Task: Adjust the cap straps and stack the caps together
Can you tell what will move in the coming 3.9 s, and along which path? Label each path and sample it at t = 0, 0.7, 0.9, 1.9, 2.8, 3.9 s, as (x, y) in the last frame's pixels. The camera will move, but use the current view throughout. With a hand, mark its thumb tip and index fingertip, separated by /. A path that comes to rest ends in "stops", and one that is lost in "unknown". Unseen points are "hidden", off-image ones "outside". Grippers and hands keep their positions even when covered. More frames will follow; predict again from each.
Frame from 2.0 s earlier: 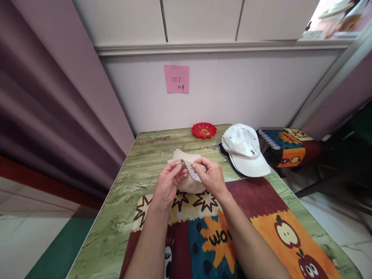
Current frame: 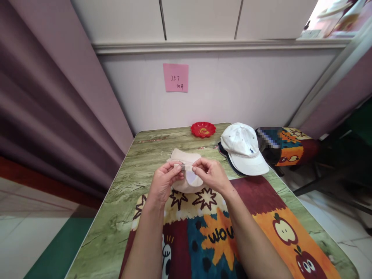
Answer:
beige baseball cap: (187, 172) (187, 171) (187, 171) (187, 173) (193, 173) (189, 182)
left hand: (184, 168)/(181, 165) (182, 167)/(179, 166) (180, 169)/(176, 173) (178, 171)/(177, 172) (172, 175)/(177, 159) (165, 160)/(173, 160)
right hand: (194, 169)/(193, 170) (197, 167)/(195, 172) (196, 172)/(196, 174) (201, 163)/(196, 164) (211, 173)/(203, 169) (207, 154)/(204, 154)

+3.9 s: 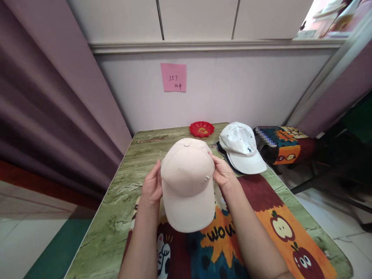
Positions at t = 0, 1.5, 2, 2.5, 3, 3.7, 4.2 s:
beige baseball cap: (188, 181) (192, 154) (184, 144) (242, 136) (242, 139) stops
left hand: (163, 160)/(171, 160) (178, 163)/(179, 154) (182, 162)/(182, 154) (188, 164)/(190, 160) (185, 164)/(186, 161) (184, 164)/(183, 163) (185, 168)/(173, 149)
right hand: (205, 154)/(202, 153) (220, 148)/(205, 148) (204, 152)/(205, 146) (256, 149)/(258, 146) (259, 154)/(269, 154) (212, 151)/(209, 151) (195, 166)/(202, 140)

